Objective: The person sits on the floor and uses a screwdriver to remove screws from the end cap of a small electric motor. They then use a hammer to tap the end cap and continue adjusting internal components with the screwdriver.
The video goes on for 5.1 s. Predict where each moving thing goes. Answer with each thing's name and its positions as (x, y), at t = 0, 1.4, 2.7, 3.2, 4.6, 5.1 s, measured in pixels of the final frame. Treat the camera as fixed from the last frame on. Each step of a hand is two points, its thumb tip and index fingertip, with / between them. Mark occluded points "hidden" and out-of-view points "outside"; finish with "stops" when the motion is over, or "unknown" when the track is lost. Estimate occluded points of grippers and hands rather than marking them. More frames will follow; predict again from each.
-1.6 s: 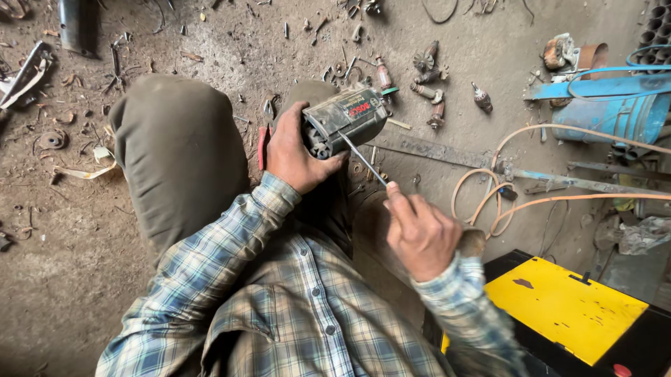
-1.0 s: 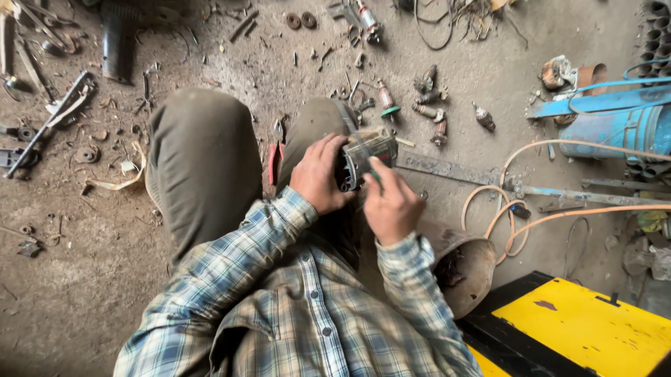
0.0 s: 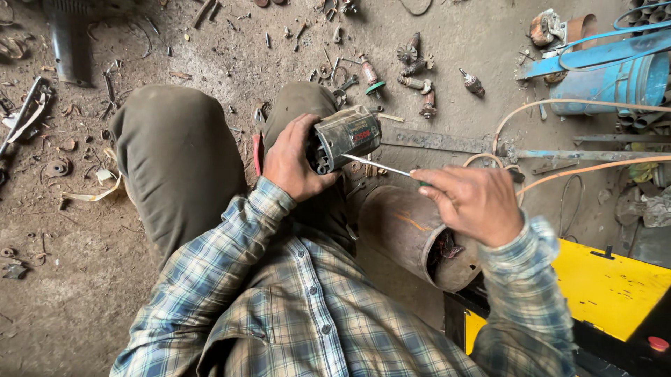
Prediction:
green-handled screwdriver: (404, 174) (367, 171) (350, 167) (414, 128) (379, 104) (375, 100)
small square cover plate: (335, 141) (323, 117) (322, 114) (361, 67) hidden hidden
left hand: (335, 173)/(315, 114) (326, 159)/(306, 101) (327, 139)/(309, 106) (323, 147)/(307, 101) (326, 172)/(303, 96) (321, 178)/(301, 130)
right hand: (422, 188)/(414, 175) (378, 196)/(379, 182) (355, 185)/(358, 169) (401, 145)/(408, 133) (393, 113)/(369, 127) (389, 117)/(367, 121)

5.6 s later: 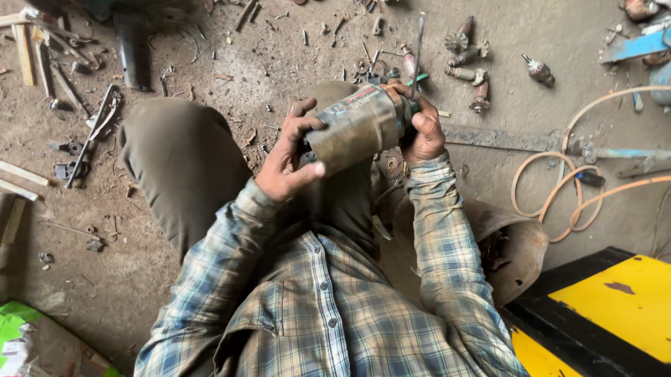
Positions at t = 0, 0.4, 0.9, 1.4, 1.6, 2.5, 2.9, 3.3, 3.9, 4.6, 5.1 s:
Bosch grinder motor housing: (354, 128) (347, 126) (350, 124) (352, 125) (353, 124) (338, 108) (332, 105) (350, 109) (401, 75) (434, 82) (449, 75)
green-handled screwdriver: (414, 84) (404, 97) (405, 175) (401, 180) (401, 179) (378, 174) (358, 166) (362, 169) (457, 148) (460, 103) (450, 92)
small square cover plate: (329, 113) (332, 133) (342, 134) (349, 133) (349, 132) (330, 110) (316, 100) (327, 65) (346, 6) stops
left hand: (327, 172)/(318, 122) (328, 166)/(302, 105) (329, 169)/(306, 110) (329, 171)/(311, 112) (331, 173)/(313, 113) (331, 148)/(289, 101) (328, 142)/(284, 97) (333, 142)/(315, 121) (298, 132)/(290, 114) (169, 176)/(156, 164) unknown
right hand: (417, 122)/(395, 91) (401, 110)/(398, 101) (412, 190)/(419, 174) (416, 196)/(417, 179) (416, 193)/(417, 180) (388, 188)/(387, 175) (374, 181)/(376, 168) (371, 182)/(375, 167) (437, 159)/(443, 150) (445, 97)/(448, 110) (430, 84)/(465, 96)

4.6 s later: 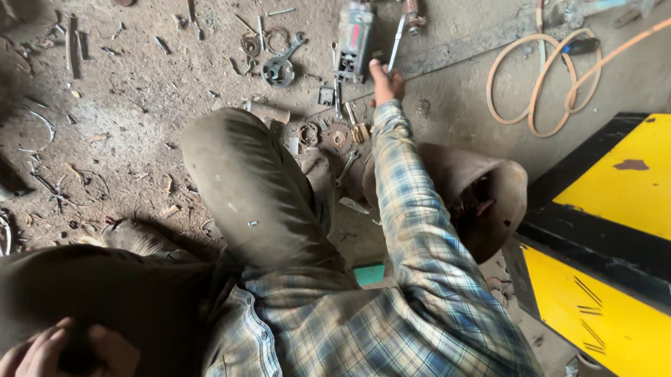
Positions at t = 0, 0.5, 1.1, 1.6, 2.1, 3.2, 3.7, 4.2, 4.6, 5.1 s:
Bosch grinder motor housing: (354, 44) (368, 27) (366, 65) (266, 199) (238, 235) (239, 225) (242, 230) (244, 225) (247, 226) (238, 240)
green-handled screwdriver: (393, 58) (378, 47) (392, 89) (353, 199) (324, 251) (294, 250) (305, 253) (329, 231) (347, 218) (340, 254)
right hand: (372, 60)/(384, 69) (349, 50)/(397, 43) (384, 67)/(375, 69) (323, 233)/(309, 139) (295, 286)/(298, 188) (258, 276)/(283, 168) (277, 272)/(289, 175) (308, 251)/(313, 158) (328, 240)/(330, 153) (316, 265)/(324, 180)

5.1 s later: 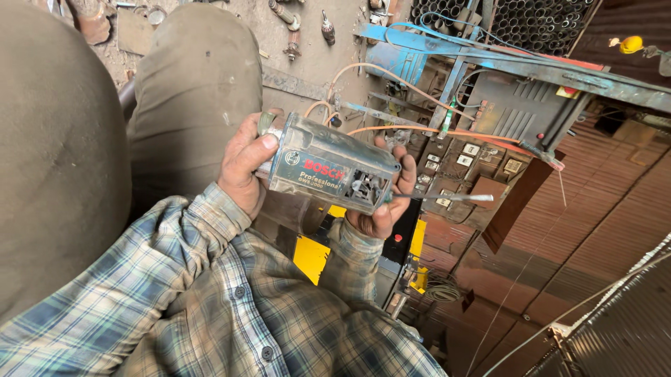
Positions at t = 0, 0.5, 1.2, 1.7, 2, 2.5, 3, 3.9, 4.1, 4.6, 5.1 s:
Bosch grinder motor housing: (331, 165) (336, 168) (343, 164) (324, 170) (325, 172) (327, 174) (327, 179) (320, 171) (313, 171) (305, 146) (294, 146)
green-handled screwdriver: (415, 196) (418, 204) (408, 187) (410, 213) (403, 216) (396, 226) (374, 228) (391, 222) (386, 214) (380, 215) (387, 203)
left hand: (268, 140)/(282, 117) (273, 140)/(290, 115) (293, 144)/(292, 118) (263, 130)/(290, 117) (267, 126)/(291, 124) (247, 102)/(285, 103) (249, 97)/(295, 109) (246, 92)/(289, 112) (238, 99)/(281, 118) (248, 98)/(255, 85) (251, 107)/(252, 76)
right hand: (378, 205)/(406, 154) (380, 213)/(410, 162) (383, 203)/(404, 152) (373, 222)/(396, 175) (349, 237)/(400, 173) (336, 224)/(393, 179) (332, 238)/(390, 189) (339, 231)/(382, 169) (340, 233)/(375, 163) (365, 208)/(375, 185) (395, 218)/(400, 199)

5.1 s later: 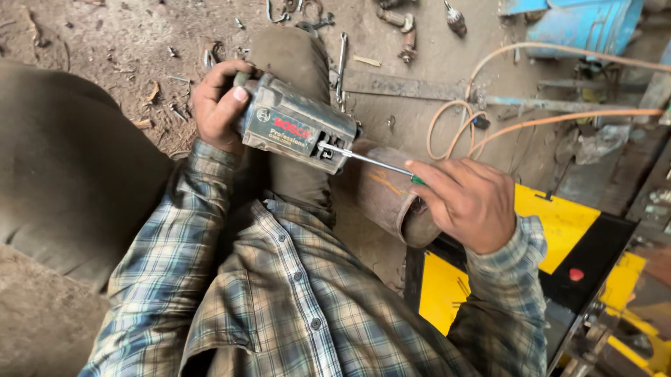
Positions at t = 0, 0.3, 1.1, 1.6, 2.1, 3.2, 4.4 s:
green-handled screwdriver: (398, 171) (399, 174) (348, 123) (345, 131) (340, 135) (360, 182) (360, 142)
left hand: (237, 92)/(246, 67) (237, 88)/(248, 70) (240, 81)/(248, 77) (248, 81)/(250, 78) (261, 87)/(252, 75) (251, 87)/(250, 78) (239, 84)/(242, 76)
right hand: (416, 190)/(412, 164) (423, 195)/(436, 179) (424, 112)/(440, 70) (428, 130)/(429, 89) (430, 128)/(407, 113) (430, 192)/(400, 175) (462, 125)/(426, 111)

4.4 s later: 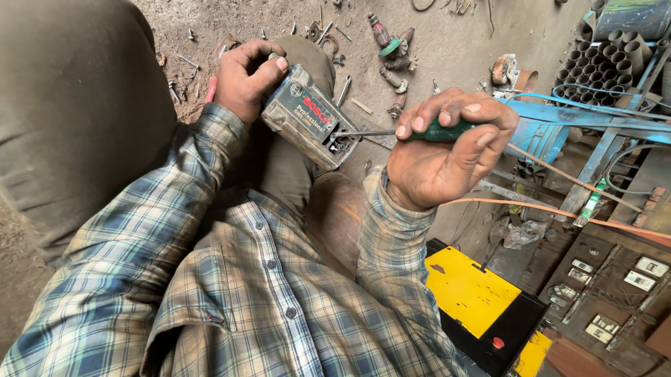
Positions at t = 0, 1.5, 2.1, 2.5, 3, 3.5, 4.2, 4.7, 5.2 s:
Bosch grinder motor housing: (311, 117) (309, 120) (313, 120) (311, 114) (312, 112) (314, 117) (310, 128) (289, 96) (287, 99)
green-handled screwdriver: (396, 132) (373, 143) (383, 148) (395, 170) (381, 148) (419, 191) (383, 190) (366, 170) (350, 133)
left hand: (281, 63)/(283, 59) (290, 73)/(285, 62) (290, 68)/(285, 58) (289, 63)/(284, 57) (286, 60)/(284, 53) (283, 59)/(286, 50) (295, 91)/(290, 62) (321, 154)/(327, 139) (315, 142)/(338, 139)
right hand: (492, 136)/(462, 120) (457, 142)/(430, 139) (458, 147)/(412, 141) (432, 184)/(382, 174) (450, 172)/(414, 159) (450, 244)/(423, 186) (470, 219)/(411, 214) (370, 204)/(344, 161) (326, 149)/(360, 132)

